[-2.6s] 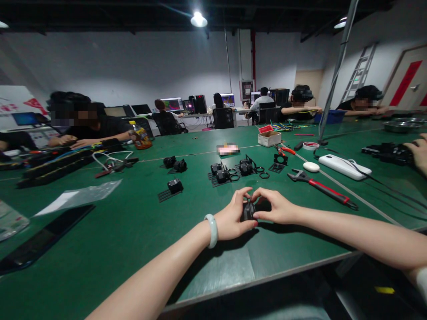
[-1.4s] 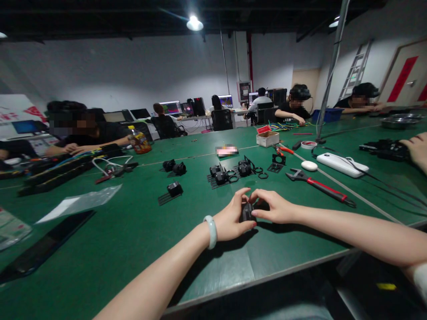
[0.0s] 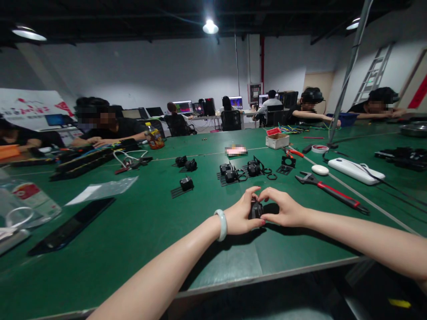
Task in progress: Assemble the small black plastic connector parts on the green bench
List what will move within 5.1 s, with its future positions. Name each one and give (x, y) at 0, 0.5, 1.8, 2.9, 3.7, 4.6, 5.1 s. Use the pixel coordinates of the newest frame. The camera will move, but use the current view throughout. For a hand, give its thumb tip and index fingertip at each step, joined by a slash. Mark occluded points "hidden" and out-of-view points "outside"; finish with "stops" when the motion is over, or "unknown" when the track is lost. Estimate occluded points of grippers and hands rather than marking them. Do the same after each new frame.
right hand: (265, 220)/(260, 203) (266, 216)/(261, 202) (264, 211)/(261, 203) (266, 220)/(261, 205) (265, 216)/(261, 202) (264, 213)/(262, 204) (265, 216)/(262, 204)

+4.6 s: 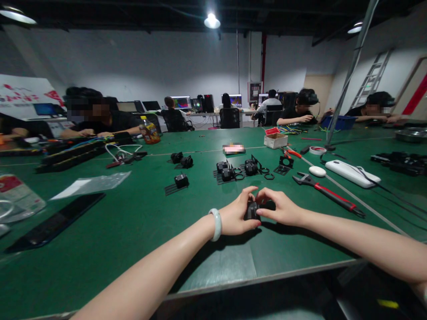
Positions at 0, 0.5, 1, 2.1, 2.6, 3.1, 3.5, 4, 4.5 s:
right hand: (260, 213)/(258, 204) (261, 217)/(259, 204) (263, 222)/(257, 206) (262, 216)/(256, 202) (261, 216)/(256, 203) (261, 216)/(256, 203) (262, 216)/(257, 201) (262, 219)/(257, 202) (262, 220)/(257, 201)

